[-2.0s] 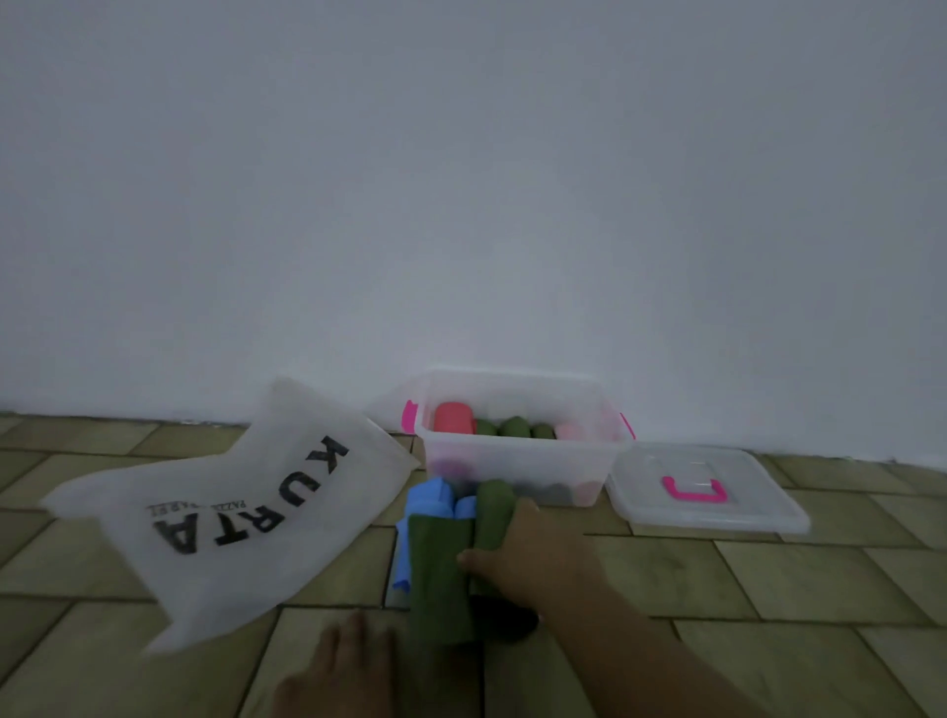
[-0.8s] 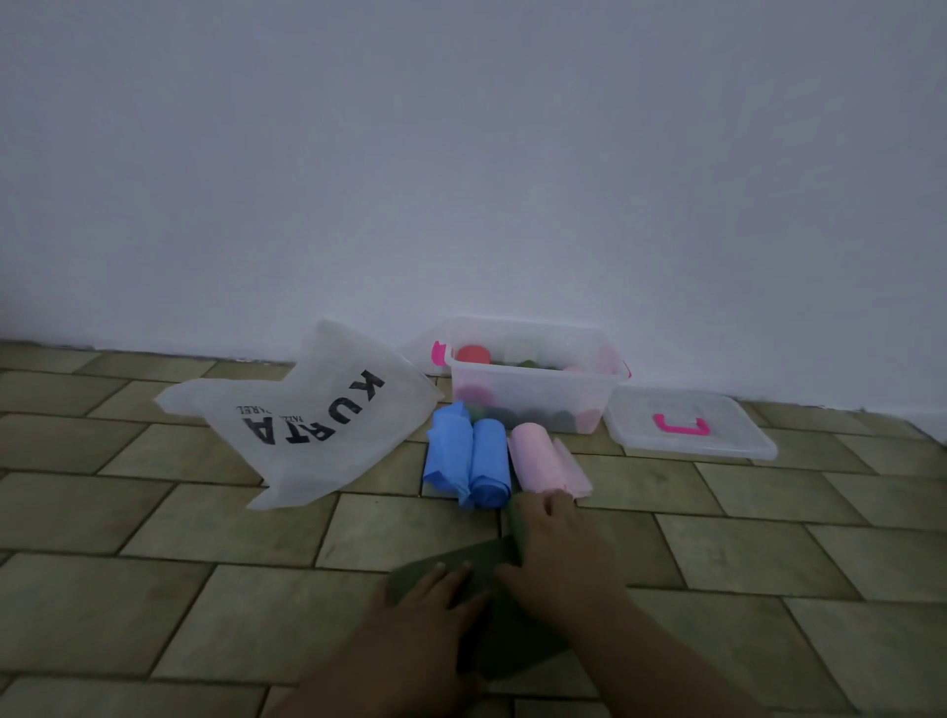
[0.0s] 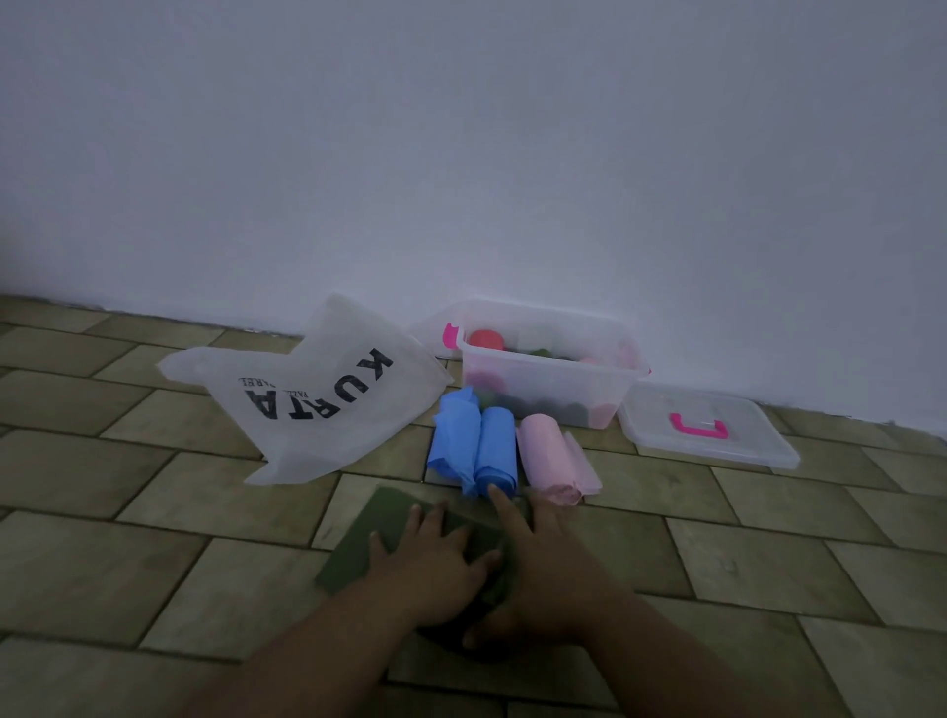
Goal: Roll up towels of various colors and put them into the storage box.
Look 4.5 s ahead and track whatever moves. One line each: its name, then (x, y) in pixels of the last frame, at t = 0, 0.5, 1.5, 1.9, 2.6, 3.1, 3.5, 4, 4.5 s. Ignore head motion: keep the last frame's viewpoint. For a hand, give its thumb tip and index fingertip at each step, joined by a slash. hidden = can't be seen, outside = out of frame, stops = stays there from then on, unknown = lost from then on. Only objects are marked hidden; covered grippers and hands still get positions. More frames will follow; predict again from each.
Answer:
dark green towel: (459, 551) (474, 573) (479, 570) (446, 529) (465, 550) (459, 554) (468, 555) (471, 563) (476, 561)
left hand: (495, 551)/(476, 523) (461, 556)/(439, 479) (512, 562)/(456, 484) (508, 587)/(498, 554) (530, 645)/(512, 585) (495, 659)/(480, 593) (476, 615)/(461, 568) (469, 617)/(463, 551) (471, 591)/(455, 555)
right hand: (463, 637)/(492, 479) (498, 661)/(513, 522) (495, 682)/(521, 562) (475, 661)/(518, 553) (538, 605)/(507, 575) (515, 609)/(491, 583) (495, 603)/(479, 571) (485, 592)/(478, 558) (487, 581)/(484, 545)

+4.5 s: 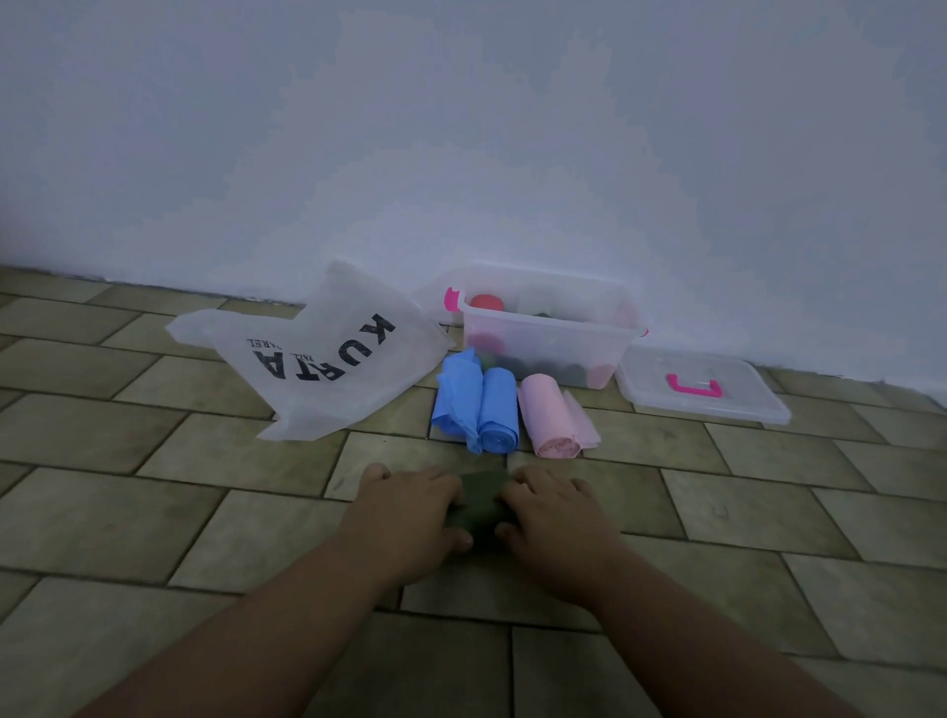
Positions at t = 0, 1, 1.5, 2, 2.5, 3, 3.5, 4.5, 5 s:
dark green towel: (481, 506) (462, 520) (561, 322) (517, 303) (517, 302) (525, 306) stops
light pink towel: (552, 416) (552, 416) (552, 416) (552, 416) (552, 416) (547, 412) (520, 501) (537, 502) (552, 529)
left hand: (478, 531)/(461, 500) (476, 475)/(456, 463) (523, 297)/(480, 272) (514, 310)/(466, 279) (513, 311)/(464, 282) (512, 350)/(500, 319) (484, 474)/(502, 464) (504, 488)/(513, 451) (538, 532)/(557, 507)
right hand: (492, 523)/(488, 491) (464, 517)/(474, 523) (569, 309)/(562, 316) (523, 308)/(527, 314) (527, 289)/(527, 285) (540, 414)/(556, 396) (527, 538)/(527, 454) (504, 548)/(552, 487) (577, 564)/(550, 509)

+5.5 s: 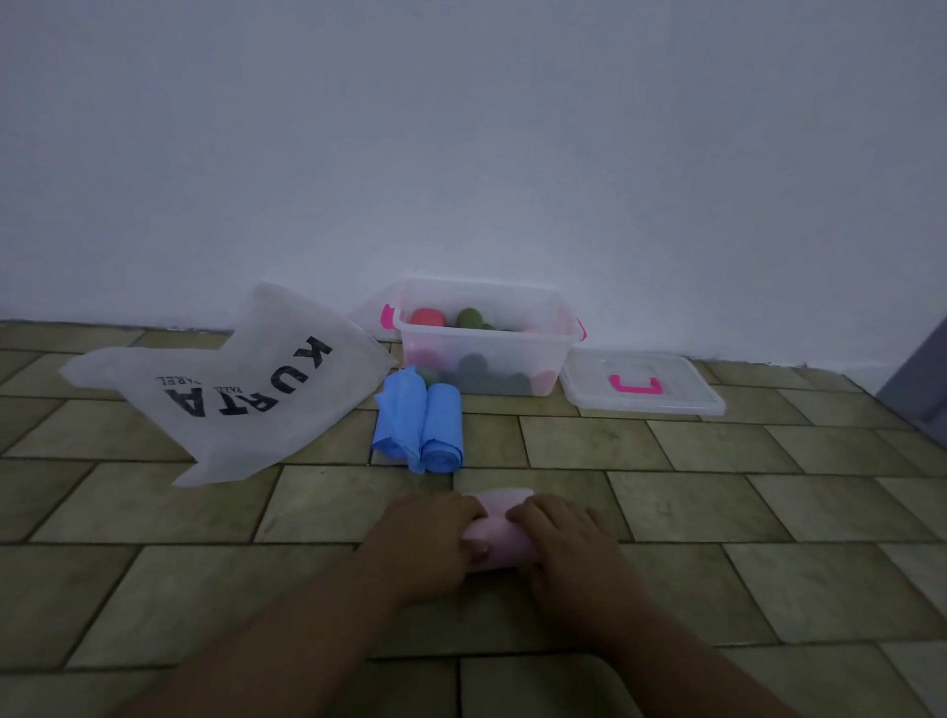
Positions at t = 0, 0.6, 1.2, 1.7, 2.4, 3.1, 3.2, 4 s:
light pink towel: (500, 530) (491, 537) (496, 509) (507, 314) (477, 323) stops
blue towel: (442, 428) (442, 428) (442, 428) (442, 428) (442, 428) (439, 428) (441, 423) (485, 520)
left hand: (489, 536)/(488, 507) (493, 513)/(459, 494) (492, 452)/(442, 406) (452, 325)/(403, 287) (450, 327)/(406, 290) (421, 365)/(407, 327) (413, 403)/(403, 362) (503, 544)/(493, 518)
right hand: (514, 555)/(501, 510) (493, 535)/(512, 533) (499, 497)/(488, 481) (504, 302)/(513, 305) (478, 332)/(499, 333) (424, 467)/(418, 404) (426, 464)/(425, 406) (506, 521)/(535, 519)

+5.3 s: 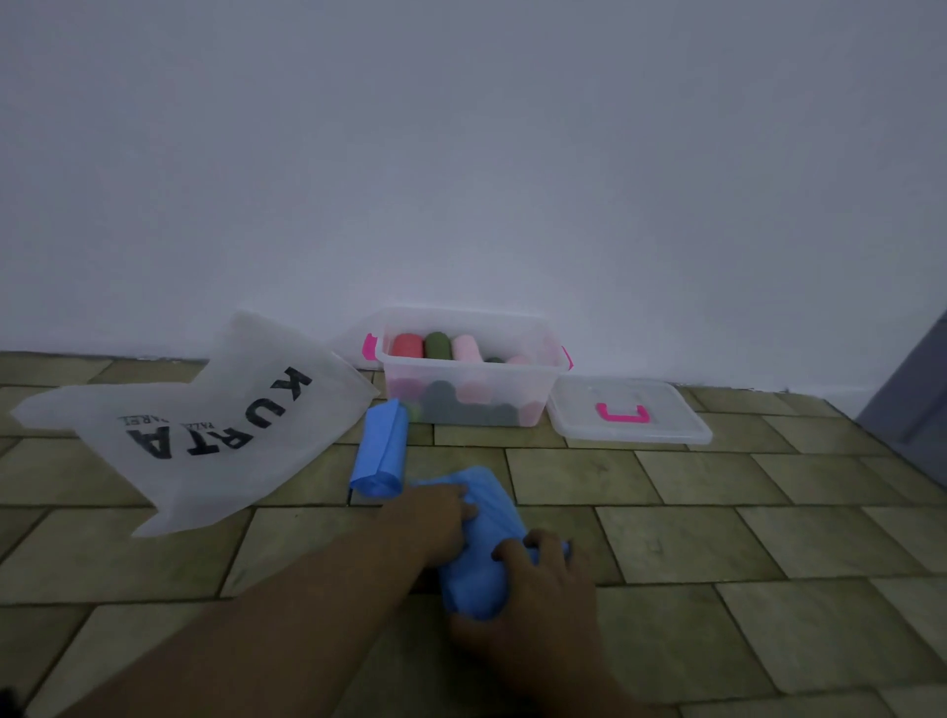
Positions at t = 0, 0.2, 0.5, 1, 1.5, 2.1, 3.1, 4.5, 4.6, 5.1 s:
blue towel: (479, 543) (482, 546) (481, 549) (482, 532) (491, 545) (486, 529) (482, 520) (489, 353) stops
left hand: (464, 531)/(478, 496) (465, 532)/(478, 494) (462, 531)/(477, 494) (491, 583)/(497, 517) (493, 586)/(502, 538) (485, 566)/(492, 516) (486, 511)/(457, 493) (445, 353)/(397, 321) (444, 351)/(402, 320) (383, 428)/(382, 437)
right hand: (448, 618)/(491, 546) (448, 623)/(491, 558) (447, 630)/(492, 567) (462, 613)/(496, 541) (528, 570)/(507, 548) (521, 538)/(496, 504) (477, 523)/(493, 511) (498, 355)/(504, 351) (496, 351)/(500, 347) (378, 459)/(391, 439)

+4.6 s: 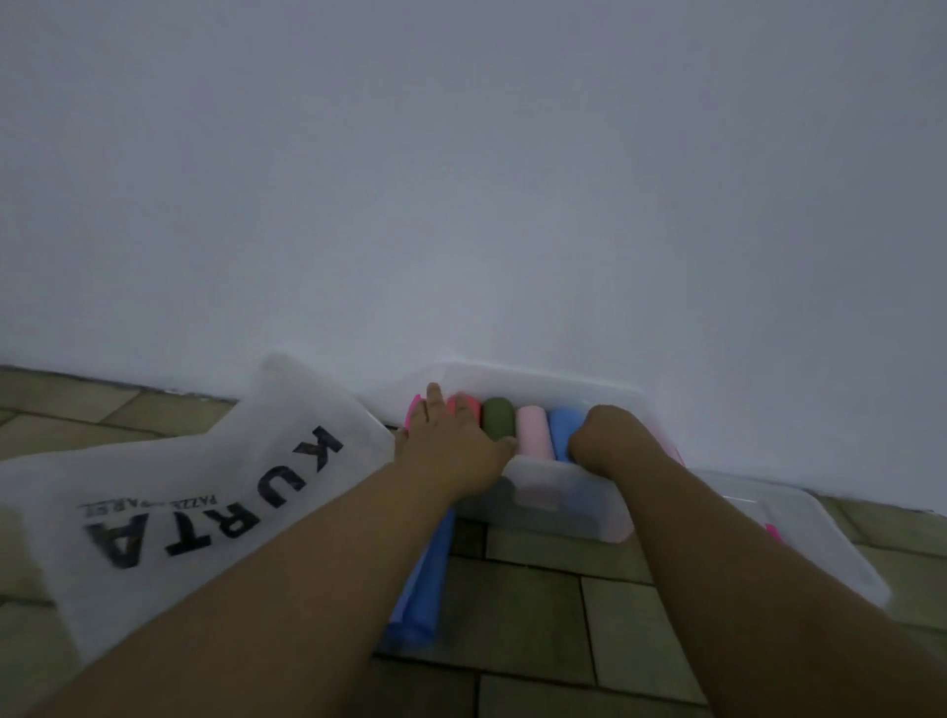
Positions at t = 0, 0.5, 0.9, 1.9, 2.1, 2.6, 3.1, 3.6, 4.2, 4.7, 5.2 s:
blue towel: (423, 585) (415, 567) outside outside outside outside outside outside outside outside outside
left hand: (510, 436)/(459, 384) (417, 548)/(415, 549) outside/(441, 629) outside/(435, 715) outside/(434, 708) (361, 626)/(354, 570) (470, 706)/(467, 608) (470, 707)/(466, 609) outside/(492, 602) outside outside
right hand: (578, 437)/(582, 430) (406, 587)/(428, 549) outside/(464, 705) outside outside/(519, 659) outside/(444, 655) outside/(503, 658) outside outside outside outside

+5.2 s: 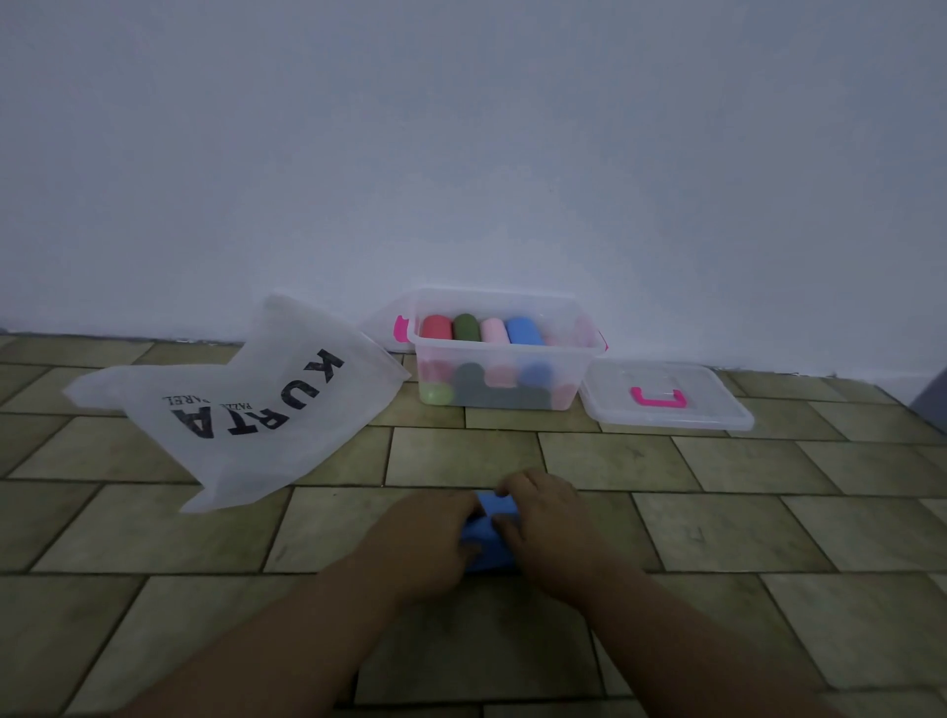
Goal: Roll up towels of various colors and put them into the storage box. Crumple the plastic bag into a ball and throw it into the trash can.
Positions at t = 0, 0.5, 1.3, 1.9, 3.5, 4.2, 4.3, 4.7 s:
blue towel: (491, 533) (484, 527) (518, 359) (541, 327) (555, 329) stops
white KURTA plastic bag: (253, 404) (253, 404) (253, 404) (253, 404) (348, 483) (417, 472) (415, 472) (497, 440)
left hand: (485, 537)/(482, 508) (484, 517)/(460, 500) (483, 330)/(442, 297) (474, 338)/(436, 301) (423, 514)/(415, 480) (310, 474)/(192, 473) (305, 461)/(202, 465) (541, 538)/(528, 501)
right hand: (490, 513)/(491, 494) (485, 518)/(502, 505) (519, 357)/(518, 351) (551, 324)/(553, 319) (492, 507)/(508, 451) (459, 526)/(507, 467) (459, 528)/(508, 468) (512, 481)/(547, 433)

